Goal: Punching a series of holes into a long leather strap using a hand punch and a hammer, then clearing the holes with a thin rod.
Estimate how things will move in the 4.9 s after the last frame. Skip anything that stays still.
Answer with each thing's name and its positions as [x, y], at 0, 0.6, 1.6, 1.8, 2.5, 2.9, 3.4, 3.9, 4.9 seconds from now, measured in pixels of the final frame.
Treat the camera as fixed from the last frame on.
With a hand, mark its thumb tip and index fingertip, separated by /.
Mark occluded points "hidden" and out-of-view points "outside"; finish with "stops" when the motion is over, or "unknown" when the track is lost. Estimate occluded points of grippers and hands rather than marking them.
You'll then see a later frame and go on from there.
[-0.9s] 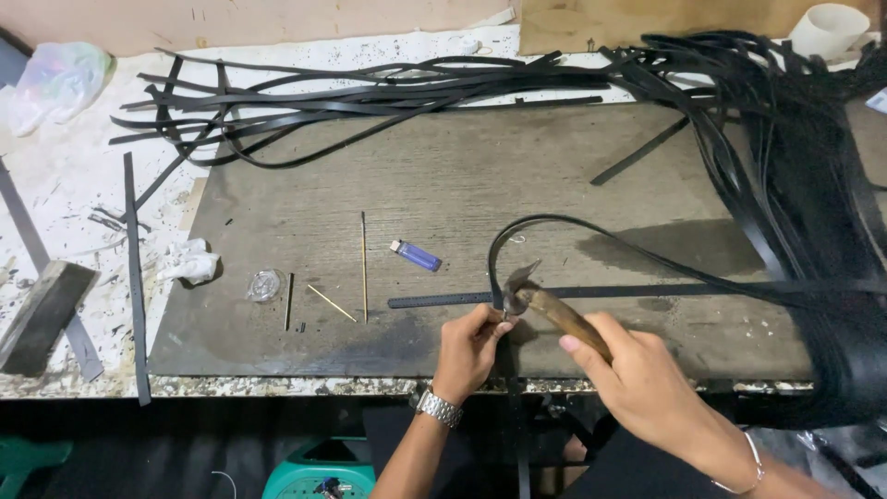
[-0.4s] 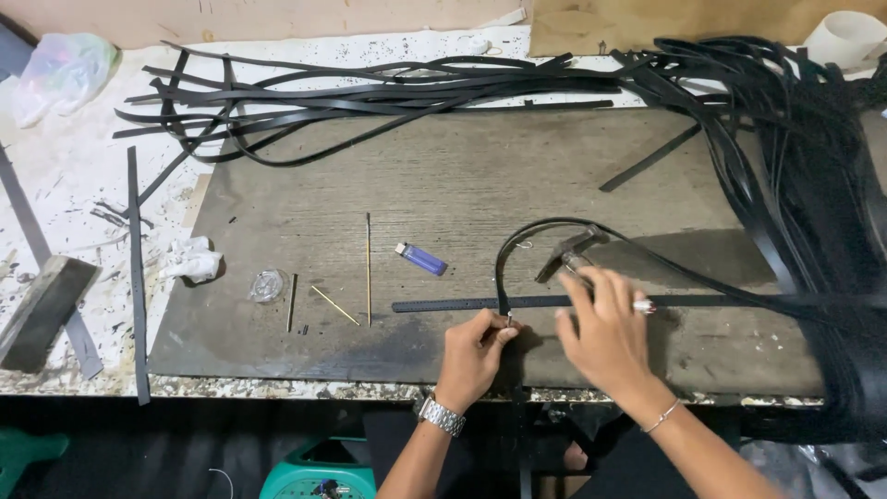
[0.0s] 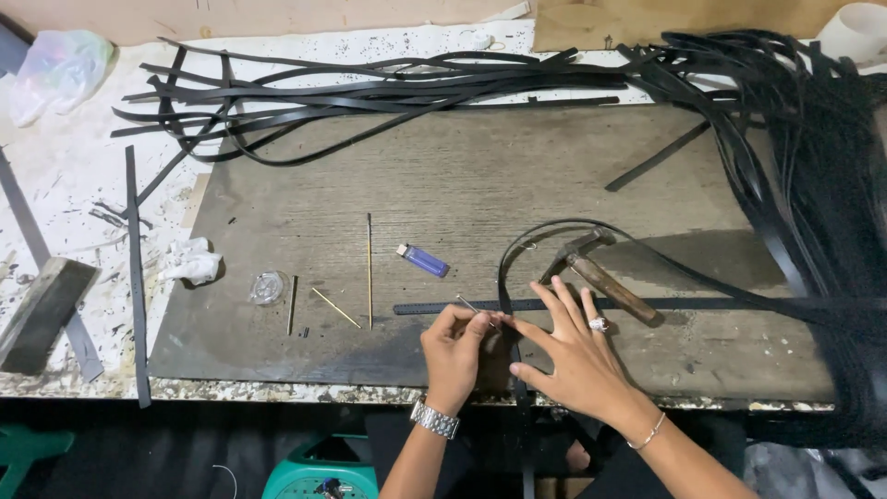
wooden-handled hammer: [604, 281] [604, 281] [603, 281] [604, 279] [589, 328] [581, 304] [602, 279] stops
small metal hand punch: [475, 310] [493, 312] [504, 319] [510, 322] [514, 323] [513, 324] [511, 319] [464, 307] [496, 313]
left hand: [486, 313]/[485, 324] [505, 318]/[501, 327] [516, 324]/[507, 331] [518, 325]/[510, 331] [517, 330]/[508, 341] [517, 329]/[514, 336] [516, 328]/[509, 332] [468, 304]/[469, 314] [505, 322]/[498, 331]
right hand: [511, 368]/[506, 321] [514, 373]/[508, 317] [590, 308]/[613, 279] [602, 297]/[617, 280] [590, 362]/[592, 353] [585, 330]/[590, 326] [517, 345]/[509, 300] [509, 361]/[503, 328] [514, 363]/[506, 316]

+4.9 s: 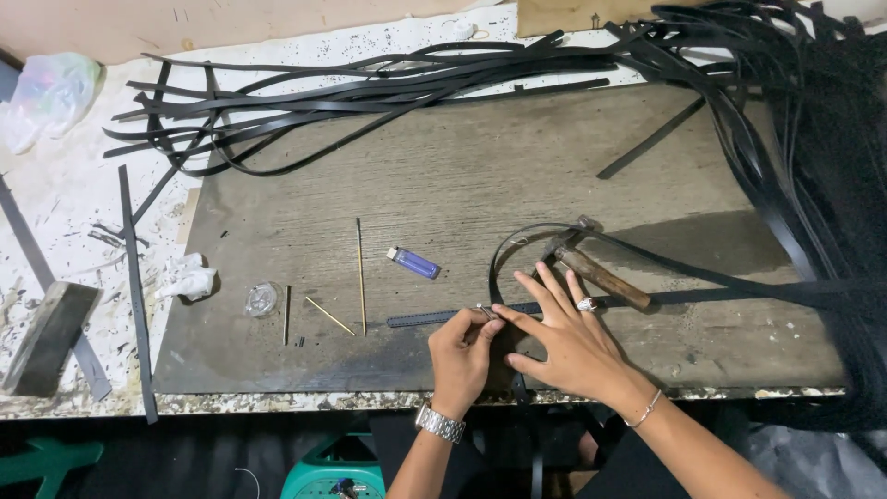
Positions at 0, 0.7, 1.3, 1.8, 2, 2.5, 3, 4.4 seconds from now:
wooden-handled hammer: [595, 272] [597, 270] [553, 327] [558, 318] [587, 283] [600, 274] stops
small metal hand punch: [486, 312] [497, 316] [501, 321] [506, 321] [504, 319] [496, 317] [450, 362] [455, 374]
long black leather strap: [532, 226] [532, 226] [532, 226] [532, 226] [532, 226] [532, 226] [532, 226] [506, 235]
left hand: [496, 321]/[490, 331] [504, 325]/[503, 334] [503, 329]/[508, 333] [505, 331]/[504, 336] [507, 328]/[507, 333] [501, 325]/[498, 331] [451, 372]/[462, 399] [476, 383]/[447, 414]
right hand: [508, 362]/[498, 314] [598, 287]/[610, 268] [568, 353]/[566, 343] [575, 347]/[571, 339] [588, 305]/[603, 284] [512, 354]/[507, 310] [509, 354]/[506, 300] [511, 422]/[488, 370]

